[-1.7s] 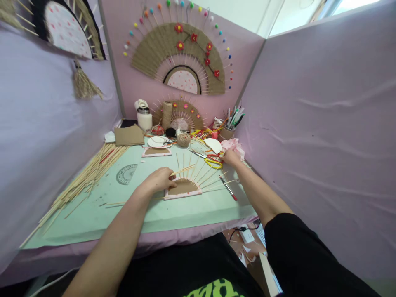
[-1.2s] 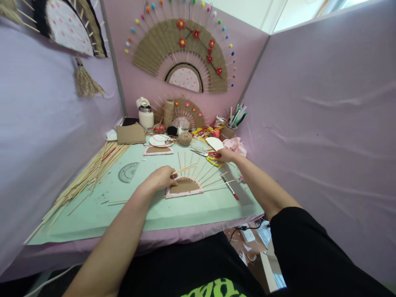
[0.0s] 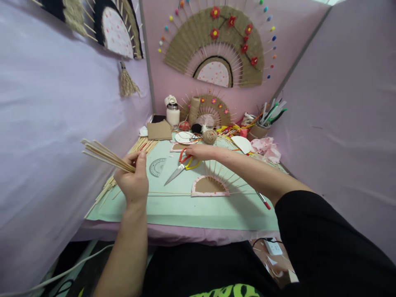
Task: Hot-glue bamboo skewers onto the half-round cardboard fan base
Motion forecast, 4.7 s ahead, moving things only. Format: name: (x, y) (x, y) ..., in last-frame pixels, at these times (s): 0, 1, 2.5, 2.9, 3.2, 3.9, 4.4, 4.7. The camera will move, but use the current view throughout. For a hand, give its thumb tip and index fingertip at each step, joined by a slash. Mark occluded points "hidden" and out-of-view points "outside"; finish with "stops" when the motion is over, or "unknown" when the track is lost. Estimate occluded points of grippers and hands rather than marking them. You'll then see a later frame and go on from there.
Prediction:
bunch of bamboo skewers: (111, 158) (116, 158) (123, 155) (124, 155) (124, 155) (125, 155) stops
left hand: (141, 152)/(144, 153) (142, 154)/(144, 156) (147, 155)/(149, 156) (148, 155)/(150, 156) stops
right hand: (192, 157)/(189, 158) (184, 159)/(184, 163) (195, 159)/(192, 162) stops

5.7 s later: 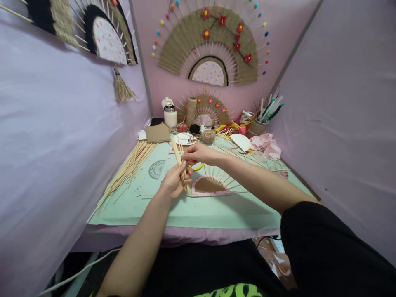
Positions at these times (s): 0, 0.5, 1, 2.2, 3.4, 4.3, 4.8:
bunch of bamboo skewers: (180, 165) (163, 161) (165, 163) (167, 161) stops
single bamboo skewer: hidden (197, 162) (200, 165) (210, 159) stops
left hand: (189, 159)/(191, 164) (170, 156)/(174, 159) (171, 157)/(175, 159) (177, 158)/(178, 161) stops
right hand: (179, 158)/(186, 162) (189, 156)/(195, 159) (194, 160)/(196, 159) (215, 174)/(208, 169) (202, 176)/(200, 175) stops

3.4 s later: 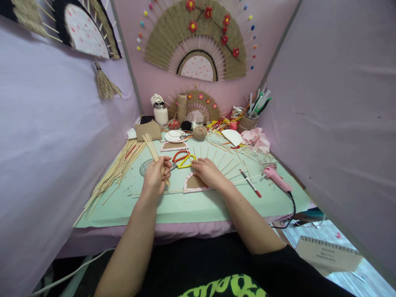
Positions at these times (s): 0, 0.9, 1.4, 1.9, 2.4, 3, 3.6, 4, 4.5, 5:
bunch of bamboo skewers: (157, 158) (157, 159) (157, 158) (157, 158) (164, 162) (163, 162) (148, 162) stops
single bamboo skewer: hidden hidden hidden hidden hidden (169, 161) (189, 156) stops
left hand: (167, 155)/(169, 159) (167, 155)/(170, 159) (166, 156)/(170, 159) (166, 156)/(170, 159) (171, 158)/(178, 154) (165, 155)/(172, 151) (152, 155)/(159, 151) stops
right hand: (193, 172)/(192, 172) (195, 170)/(191, 171) (195, 170)/(193, 171) (198, 166)/(192, 165) (174, 171)/(174, 176) (178, 162)/(178, 166) (190, 167)/(190, 170) (190, 167)/(191, 169) (196, 169)/(188, 167) (192, 173)/(187, 173)

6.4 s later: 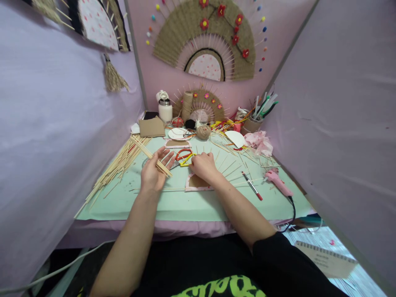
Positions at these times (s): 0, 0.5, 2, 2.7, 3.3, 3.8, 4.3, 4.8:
right hand: (193, 164)/(193, 166) (194, 163)/(193, 166) (203, 164)/(200, 165) (199, 162)/(199, 166) (199, 163)/(199, 166) (199, 163)/(199, 165) (198, 163)/(199, 166) (192, 164)/(194, 167)

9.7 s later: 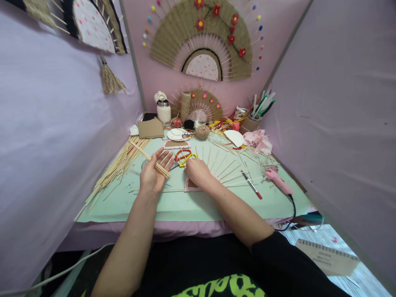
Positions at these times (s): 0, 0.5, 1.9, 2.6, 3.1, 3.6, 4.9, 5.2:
bunch of bamboo skewers: (152, 159) (162, 161) (136, 164) (137, 163) (137, 163) (163, 165) (128, 165) (129, 164)
single bamboo skewer: hidden hidden hidden hidden hidden (183, 171) (171, 171) (171, 171)
left hand: (155, 153)/(163, 149) (167, 152)/(174, 144) (133, 155)/(143, 150) (137, 153)/(145, 149) (137, 153)/(145, 150) (163, 150)/(171, 144) (127, 155)/(138, 149) (128, 155)/(139, 148)
right hand: (188, 168)/(187, 168) (176, 163)/(174, 167) (189, 174)/(188, 176) (190, 173)/(188, 173) (186, 171)/(188, 173) (180, 166)/(178, 169) (187, 178)/(186, 178) (186, 179)/(186, 178)

